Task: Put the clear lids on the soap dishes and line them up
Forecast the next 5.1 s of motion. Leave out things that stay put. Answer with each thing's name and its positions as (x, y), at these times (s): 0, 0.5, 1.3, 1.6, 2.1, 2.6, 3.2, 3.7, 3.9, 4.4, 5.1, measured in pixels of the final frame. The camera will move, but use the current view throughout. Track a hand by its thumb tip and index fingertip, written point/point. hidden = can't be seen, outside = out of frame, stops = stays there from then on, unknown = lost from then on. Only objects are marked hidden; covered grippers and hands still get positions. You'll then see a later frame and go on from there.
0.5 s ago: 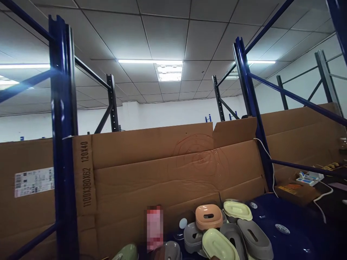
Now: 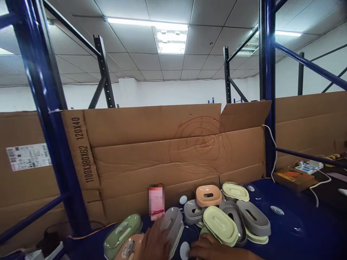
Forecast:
peach soap dish: (131, 250) (131, 250) (131, 250) (131, 250) outside (159, 227) (169, 229) (180, 225) (185, 215) (173, 217) (182, 233)
grey soap dish: (172, 230) (180, 216) (206, 194) (207, 191) stops
clear lid with sticker: (128, 248) (128, 248) (128, 248) (128, 248) (146, 236) (160, 227) (164, 229) (172, 231) (139, 233) outside outside
cream soap dish tray: hidden hidden hidden hidden hidden hidden hidden hidden hidden (179, 215) (180, 224)
cream soap dish tray: (178, 238) (175, 236) (170, 232) (171, 230) (169, 233) stops
right hand: outside (187, 233)/(184, 227) (203, 199)/(198, 197) (204, 198)/(199, 197) (203, 202)/(199, 201) (185, 253)/(177, 218) (178, 256)/(176, 215) (185, 220)/(184, 213) (191, 201)/(189, 205) (181, 233)/(177, 213) outside/(174, 217)

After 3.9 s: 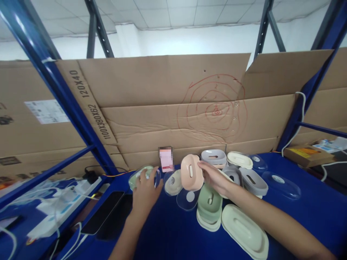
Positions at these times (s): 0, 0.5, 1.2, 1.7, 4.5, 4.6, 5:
peach soap dish: (191, 173) (180, 173) (187, 185) (192, 165) (198, 169) stops
clear lid with sticker: (152, 178) (150, 194) stops
cream soap dish tray: hidden (185, 171) (185, 177) (224, 144) (250, 173) stops
left hand: (163, 178)/(160, 168) (183, 181)/(184, 171) (179, 181)/(185, 179) (194, 168)/(192, 167) (184, 197)/(195, 186) (185, 198)/(195, 186) (188, 187)/(191, 192)
right hand: (197, 162)/(195, 165) (186, 184)/(183, 169) (185, 201)/(180, 172) (226, 149)/(218, 144) (218, 193)/(209, 192) (218, 193)/(209, 192) (247, 175)/(235, 172)

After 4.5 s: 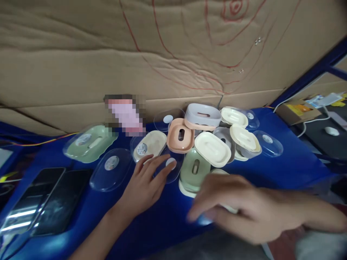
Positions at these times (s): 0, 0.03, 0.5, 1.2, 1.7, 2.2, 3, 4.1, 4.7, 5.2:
green soap dish: (194, 169) (194, 169) (194, 169) (194, 169) (194, 169) (194, 169) (194, 169) (191, 179) (179, 204) (174, 203)
cream soap dish tray: (188, 189) (188, 189) (188, 189) (188, 189) (188, 189) (188, 189) (185, 203) (180, 199) (178, 203) (173, 201)
cream soap dish tray: (226, 189) (226, 189) (226, 189) (226, 189) (226, 189) (226, 189) (224, 184) (232, 182) stops
cream soap dish tray: (212, 149) (212, 149) (212, 149) (212, 149) (212, 149) (212, 149) (212, 149) (212, 149) (212, 149) (195, 165)
left hand: (161, 174)/(177, 162) (162, 174)/(177, 163) (166, 166)/(171, 170) (179, 184)/(185, 176) (186, 238)/(202, 225) (167, 241)/(181, 237) (185, 226)/(180, 228) (178, 214)/(171, 197) (175, 224)/(175, 211) (169, 223)/(169, 210)
right hand: (219, 193)/(204, 195) (219, 193)/(204, 195) (250, 149)/(236, 143) (230, 201)/(225, 185) (240, 204)/(225, 196) (259, 196)/(253, 189) (234, 201)/(225, 193) (202, 196)/(188, 196) (211, 203)/(199, 196) (202, 183)/(195, 177)

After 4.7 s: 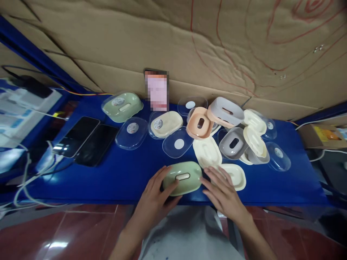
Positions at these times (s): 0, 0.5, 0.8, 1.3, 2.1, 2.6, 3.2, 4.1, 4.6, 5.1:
green soap dish: (182, 178) (178, 176) (177, 176) (151, 177) (132, 171) stops
grey soap dish: (233, 144) (233, 144) (233, 144) (233, 144) (233, 144) (233, 144) (233, 144) (233, 144) (233, 143) (247, 178)
clear lid with sticker: (178, 143) (178, 143) (178, 143) (178, 143) (178, 143) (178, 143) (179, 159) (194, 155) (185, 139) (185, 139)
cream soap dish tray: (182, 177) (178, 174) (177, 173) (154, 175) (136, 169) hidden hidden hidden hidden hidden
cream soap dish tray: (230, 177) (230, 177) (228, 177) (209, 185) (193, 183) (213, 186) (255, 184) (243, 175) (235, 179) (235, 179)
cream soap dish tray: (208, 153) (206, 152) (208, 154) (208, 154) (208, 154) (208, 154) (209, 153) (200, 162) (199, 163) (188, 164)
left hand: (175, 191)/(179, 181) (171, 189)/(174, 180) (168, 188)/(173, 177) (146, 190)/(150, 181) (182, 192)/(185, 187) (180, 157)/(183, 154) (167, 163)/(168, 151) (195, 171)/(195, 152) (207, 185)/(209, 175) (224, 198)/(227, 191)
right hand: (209, 186)/(201, 178) (206, 169)/(201, 162) (225, 187)/(221, 175) (209, 198)/(206, 187) (210, 174)/(210, 167) (209, 188)/(203, 181) (207, 172)/(200, 163) (235, 188)/(232, 176) (228, 164)/(226, 155) (277, 184)/(271, 181)

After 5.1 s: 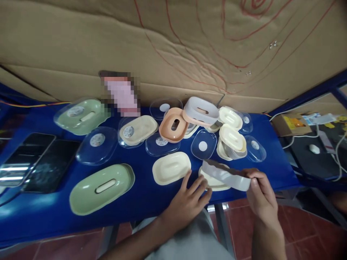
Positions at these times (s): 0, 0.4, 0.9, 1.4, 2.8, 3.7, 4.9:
grey soap dish: (202, 110) (202, 110) (202, 110) (202, 110) (205, 130) (204, 138) (204, 138)
grey soap dish: (226, 176) (213, 184) (196, 189) (169, 206) (168, 199) (168, 193) (231, 175)
clear lid with sticker: (163, 144) (163, 144) (163, 144) (163, 144) (156, 165) (168, 189) (231, 172)
cream soap dish tray: (215, 178) (193, 187) (195, 188) (168, 206) (166, 198) hidden hidden
peach soap dish: (198, 120) (198, 120) (198, 120) (198, 120) (195, 133) (195, 145) (195, 145)
left hand: (206, 200)/(208, 192) (188, 204)/(195, 199) (184, 207)/(188, 199) (157, 227)/(160, 221) (159, 217)/(160, 208) (157, 207)/(153, 183) (141, 183)/(145, 169)
right hand: (251, 178)/(246, 176) (234, 184)/(234, 168) (211, 203)/(203, 192) (175, 164)/(158, 158) (168, 163)/(167, 143) (184, 211)/(167, 201) (216, 192)/(209, 181)

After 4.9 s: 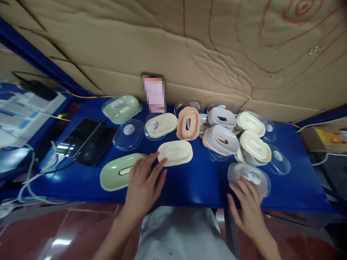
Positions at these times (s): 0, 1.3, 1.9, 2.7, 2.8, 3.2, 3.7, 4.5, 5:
peach soap dish: (188, 123) (188, 123) (188, 123) (188, 123) (184, 130) (179, 169) (174, 167) (180, 165) (183, 164)
green soap dish: (123, 172) (144, 179) (145, 180) (114, 168) stops
clear lid with sticker: (128, 134) (128, 134) (128, 134) (128, 134) (128, 134) (128, 134) (128, 134) (131, 129) (180, 156)
clear lid with sticker: (156, 126) (146, 176) (145, 179) (114, 166) stops
cream soap dish tray: (175, 153) (175, 153) (175, 153) (175, 153) (175, 153) (174, 160) (173, 167) (180, 165) hidden
left hand: (162, 171)/(168, 159) (145, 191)/(137, 165) (142, 190)/(136, 167) (169, 182)/(174, 168) (171, 181)/(177, 172) (169, 183)/(172, 172) (167, 180)/(168, 173) (142, 136)/(133, 122) (171, 169)/(179, 154)
right hand: (231, 196)/(225, 183) (153, 201)/(145, 185) (155, 196)/(139, 191) (185, 140)/(182, 138) (188, 144)/(187, 142) (196, 173)/(199, 157) (187, 181)/(173, 176) (190, 180)/(178, 174) (189, 177)/(203, 154)

